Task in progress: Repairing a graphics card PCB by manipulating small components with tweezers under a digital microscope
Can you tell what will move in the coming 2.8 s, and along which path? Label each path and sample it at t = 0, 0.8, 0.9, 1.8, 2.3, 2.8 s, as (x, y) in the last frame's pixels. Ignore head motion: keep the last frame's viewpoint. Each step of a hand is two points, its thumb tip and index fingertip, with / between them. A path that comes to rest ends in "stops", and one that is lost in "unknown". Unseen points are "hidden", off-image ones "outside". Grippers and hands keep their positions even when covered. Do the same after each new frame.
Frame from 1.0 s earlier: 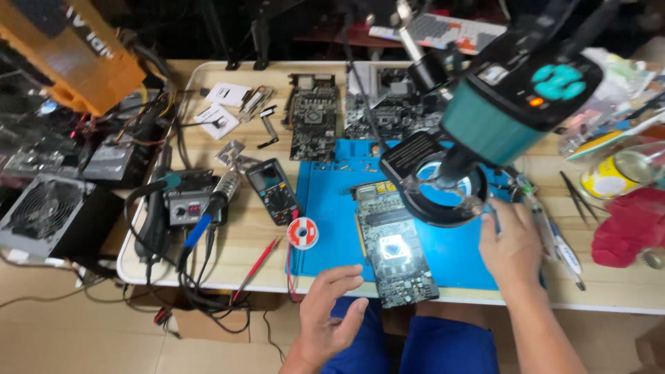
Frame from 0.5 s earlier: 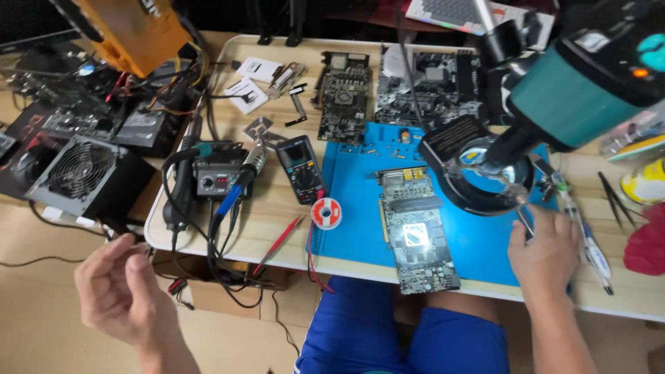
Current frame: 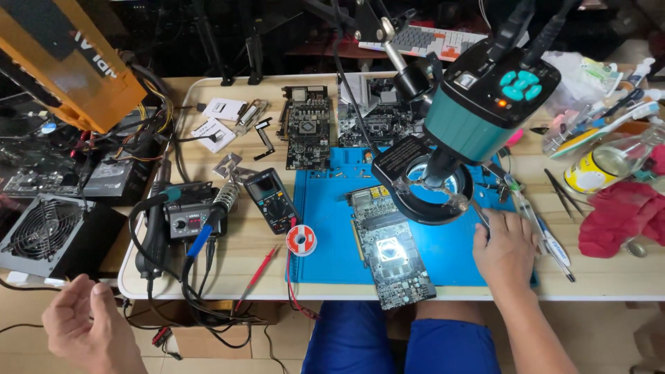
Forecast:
black hot air gun handpiece: (157, 231) (157, 231) (157, 231) (154, 227) (97, 234) hidden
left hand: (96, 283)/(82, 281) (118, 299)/(103, 301) (117, 299)/(100, 297) (155, 252)/(149, 268) (101, 291)/(99, 293) unknown
right hand: (481, 226)/(486, 210) (481, 227)/(485, 214) (481, 227)/(485, 214) (480, 228)/(486, 214) (482, 225)/(488, 213) outside/(426, 362)

